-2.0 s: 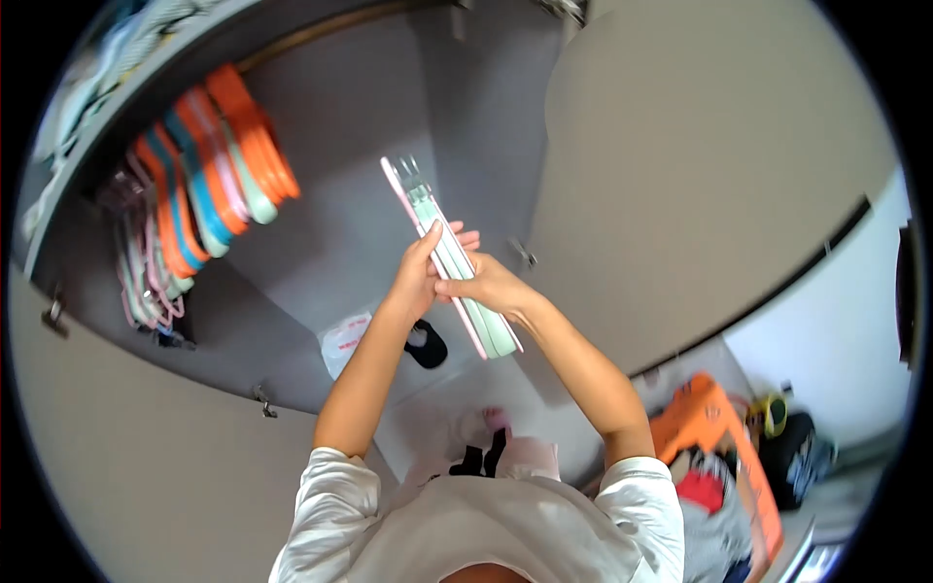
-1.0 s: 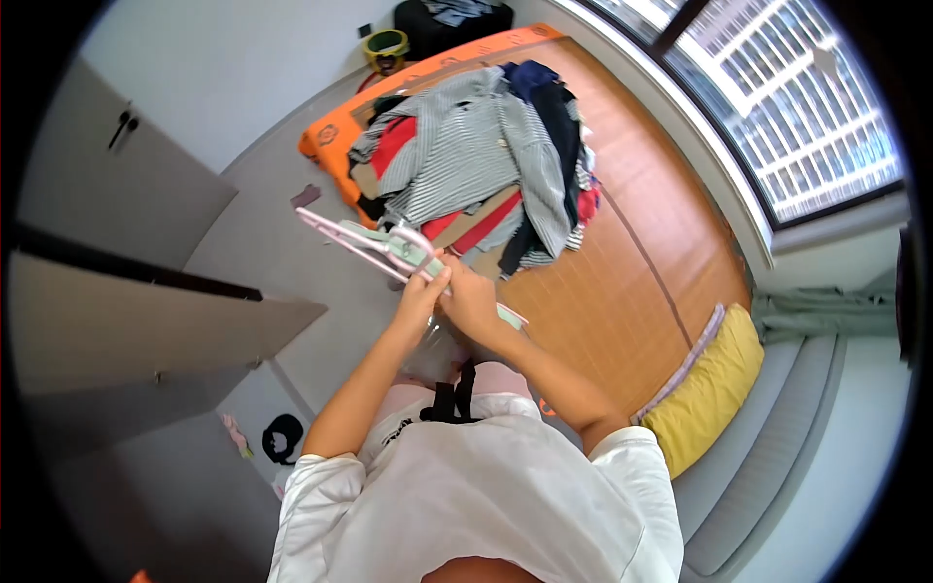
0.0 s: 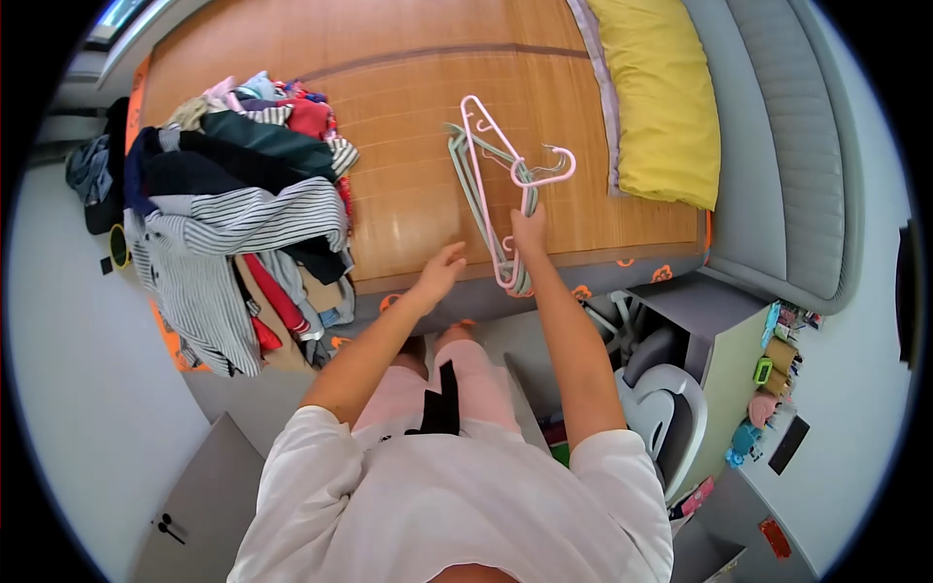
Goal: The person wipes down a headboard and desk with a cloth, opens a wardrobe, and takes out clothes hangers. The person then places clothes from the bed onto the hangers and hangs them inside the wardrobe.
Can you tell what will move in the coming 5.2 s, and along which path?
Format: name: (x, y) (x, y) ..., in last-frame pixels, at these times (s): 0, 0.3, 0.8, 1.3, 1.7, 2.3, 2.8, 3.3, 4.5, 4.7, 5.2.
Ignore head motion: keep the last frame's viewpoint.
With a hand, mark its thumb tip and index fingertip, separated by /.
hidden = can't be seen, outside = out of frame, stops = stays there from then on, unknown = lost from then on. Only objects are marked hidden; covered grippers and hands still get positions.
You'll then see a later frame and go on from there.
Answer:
pale green hanger: (491, 201) (498, 199) (516, 196) stops
pale green hanger: (497, 204) (508, 202) (531, 198) stops
striped shirt with navy collar: (219, 262) (219, 262) (219, 262) (217, 264) (240, 266) (335, 256) (301, 264) (267, 259) (318, 292) (318, 292) (308, 302)
red and navy jacket: (196, 323) (196, 323) (196, 323) (196, 323) (205, 334) (215, 304) (186, 243) stops
black sweater with letter N: (226, 163) (226, 163) (226, 163) (273, 153) (317, 146) (391, 141) (404, 136) stops
left hand: (464, 260)/(463, 247) (466, 234)/(463, 224) (214, 246)/(202, 235) (178, 269)/(173, 278) (219, 283)/(217, 291) (273, 281)/(249, 269) (202, 308)/(200, 304) (227, 300)/(202, 283) (309, 277)/(303, 264) (267, 254)/(270, 253) (216, 271)/(233, 259)
right hand: (516, 212)/(525, 210) (538, 208)/(554, 198) (318, 201)/(328, 171) (206, 217)/(241, 177) (241, 232)/(263, 228) (354, 207)/(373, 176) (324, 258)/(333, 236) (301, 265)/(301, 243) (336, 260)/(351, 234) (342, 248)/(347, 225) (333, 276)/(344, 242)

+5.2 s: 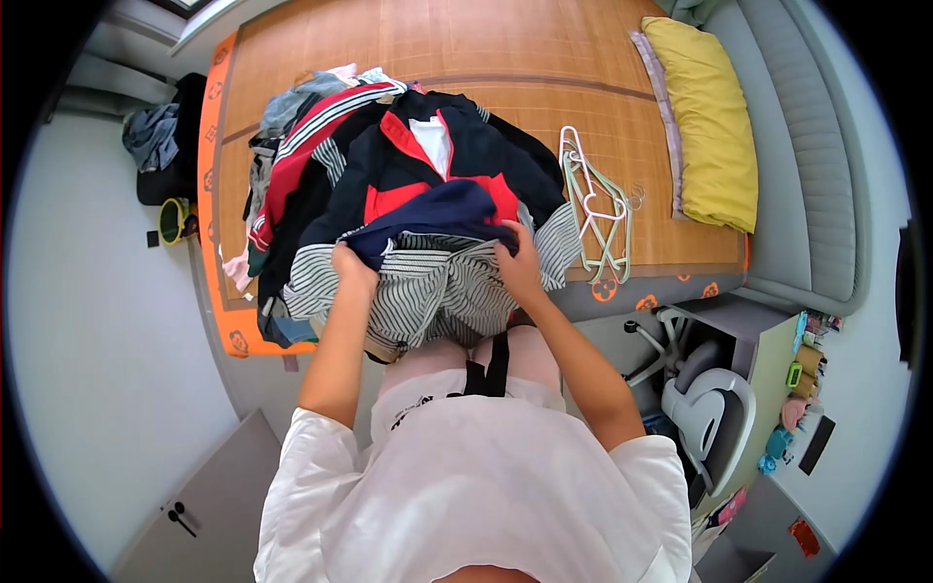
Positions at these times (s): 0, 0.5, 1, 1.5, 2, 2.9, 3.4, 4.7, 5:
pink plastic hanger: (588, 189) (588, 189) (588, 189) (588, 189) (588, 189) (586, 185) (498, 203) (442, 237) (384, 261)
striped shirt with navy collar: (434, 280) (438, 293) (403, 256) (401, 249) (429, 259) (460, 231) (450, 253) (358, 323) (368, 345)
left hand: (349, 232)/(365, 225) (405, 243)/(393, 235) (355, 198)/(342, 193) (410, 308)/(409, 304) (465, 286)/(459, 282) (545, 211)/(547, 206) (382, 195)/(376, 182) (257, 302)/(255, 307) (363, 302)/(333, 271)
right hand: (496, 246)/(507, 218) (519, 281)/(522, 256) (476, 198)/(498, 171) (455, 278)/(462, 278) (515, 261)/(515, 260) (609, 187)/(600, 193) (560, 165)/(557, 184) (413, 222)/(435, 232) (343, 273)/(362, 263)

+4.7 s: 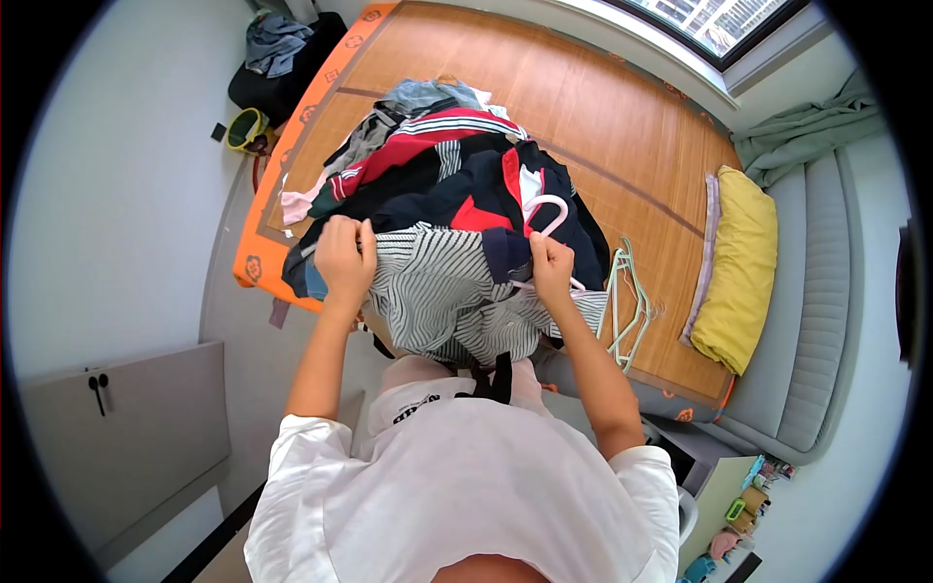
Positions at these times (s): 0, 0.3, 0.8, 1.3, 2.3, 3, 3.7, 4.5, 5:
pink plastic hanger: (522, 265) (473, 261) (444, 264) (444, 279) (440, 288) (421, 279) (371, 543) outside outside
striped shirt with navy collar: (445, 291) (458, 306) (461, 307) (461, 309) (460, 309) (460, 316) (426, 366) (358, 507) (345, 541)
left hand: (367, 226)/(362, 228) (468, 275)/(461, 238) (439, 251)/(417, 255) (432, 265)/(410, 269) (435, 285)/(409, 278) (422, 273)/(399, 266) (364, 486)/(350, 482) outside outside
right hand: (525, 238)/(533, 255) (464, 245)/(476, 247) (500, 273)/(520, 273) (516, 271)/(527, 269) (543, 272)/(549, 256) (442, 282)/(442, 268) (382, 473)/(375, 465) outside outside

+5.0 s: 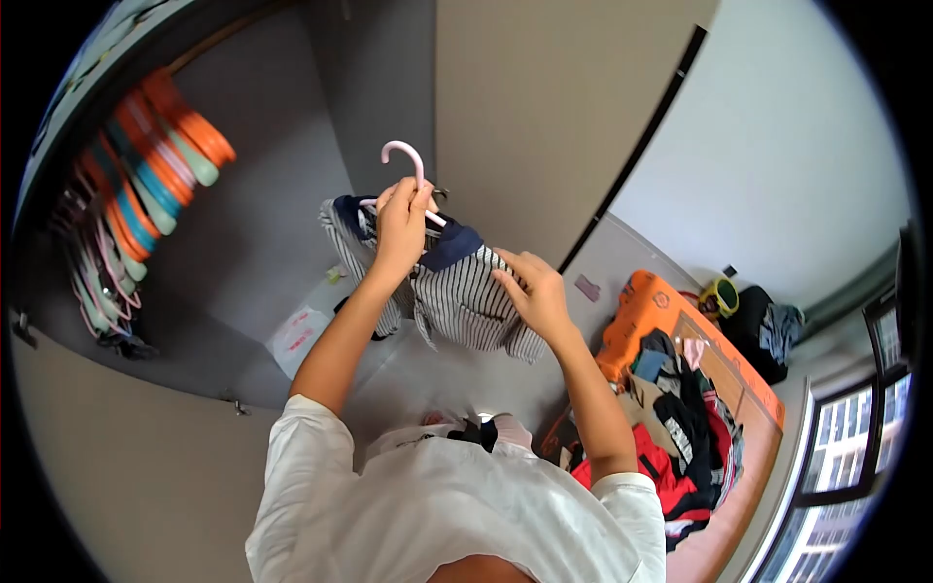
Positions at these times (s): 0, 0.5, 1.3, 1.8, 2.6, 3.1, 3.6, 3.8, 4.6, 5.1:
pink plastic hanger: (413, 208) (351, 87) outside outside (342, 10) hidden hidden hidden hidden hidden
striped shirt with navy collar: (445, 284) (401, 236) (356, 116) (361, 121) (370, 119) (370, 119) (370, 119) (370, 119) hidden hidden
red and navy jacket: (656, 466) (656, 466) (656, 466) (656, 466) (656, 466) (656, 466) (656, 466) (656, 466) (673, 502) (690, 480)
left hand: (429, 189)/(431, 193) (378, 115)/(350, 96) (390, 47)/(370, 36) (396, 68)/(379, 54) (436, 168)/(434, 151) (572, 320)/(580, 315) (680, 461)/(682, 459) (679, 490)/(681, 488) (681, 493)/(693, 493) (703, 440)/(709, 440)
right hand: (499, 272)/(503, 254) (424, 143)/(432, 140) (370, 22)/(380, 30) (379, 38)/(388, 39) (443, 133)/(449, 121) (604, 319)/(609, 308) (684, 478)/(689, 473) (678, 512)/(683, 510) (652, 516)/(655, 529) (677, 488)/(678, 491)

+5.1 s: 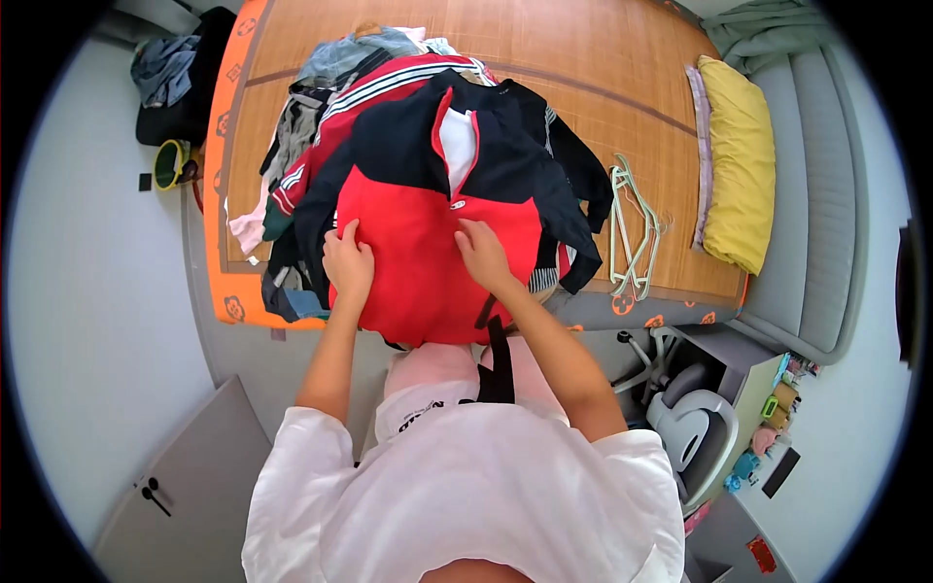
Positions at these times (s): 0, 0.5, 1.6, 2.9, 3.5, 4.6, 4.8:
pale green hanger: (631, 233) (631, 233) (630, 225) (540, 205) (501, 224) (481, 316) (444, 271)
red and navy jacket: (434, 219) (445, 217) (483, 222) (463, 253) (444, 281) (453, 325) (454, 324)
left hand: (360, 240)/(354, 223) (468, 233)/(477, 202) (600, 251)/(609, 234) (488, 230)/(501, 198) (465, 315)/(481, 284) (452, 327)/(438, 310) (409, 305)/(386, 303)
right hand: (457, 236)/(459, 220) (527, 225)/(559, 210) (639, 249)/(650, 242) (547, 183)/(546, 186) (488, 199)/(503, 162) (528, 242)/(549, 227) (552, 251)/(551, 237)

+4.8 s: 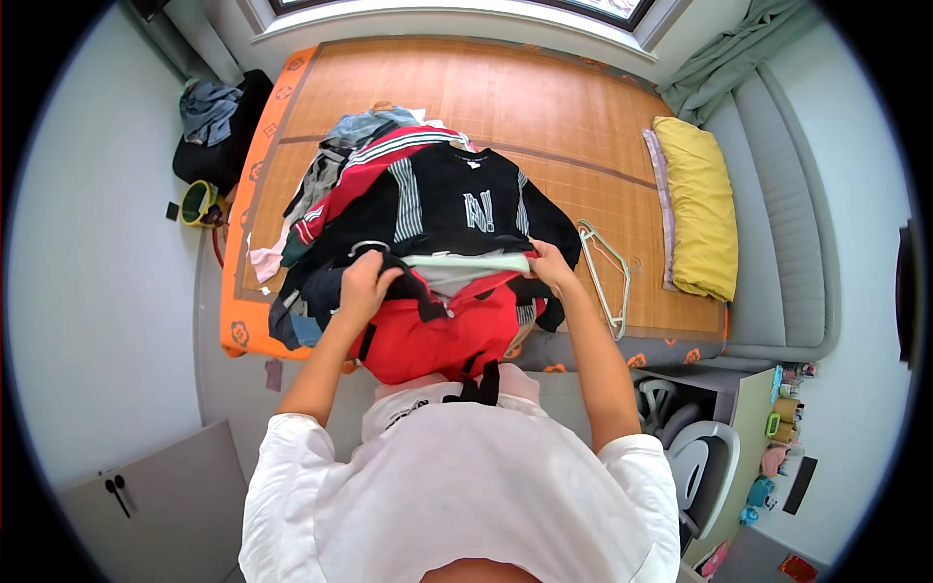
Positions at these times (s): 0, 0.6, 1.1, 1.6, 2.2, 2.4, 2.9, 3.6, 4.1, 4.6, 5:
pale green hanger: (430, 262) (457, 261) (400, 235) (334, 377) outside outside outside outside hidden hidden hidden
red and navy jacket: (437, 318) (438, 319) (412, 307) (402, 377) (451, 549) outside outside outside outside outside outside
left hand: (401, 271)/(384, 268) (432, 269)/(411, 263) (387, 249)/(368, 244) (354, 349)/(337, 355) outside outside outside outside unknown
right hand: (517, 260)/(516, 251) (498, 256)/(504, 248) (478, 233)/(491, 206) (374, 338)/(367, 315) (398, 553)/(387, 539) outside/(402, 580) outside outside unknown

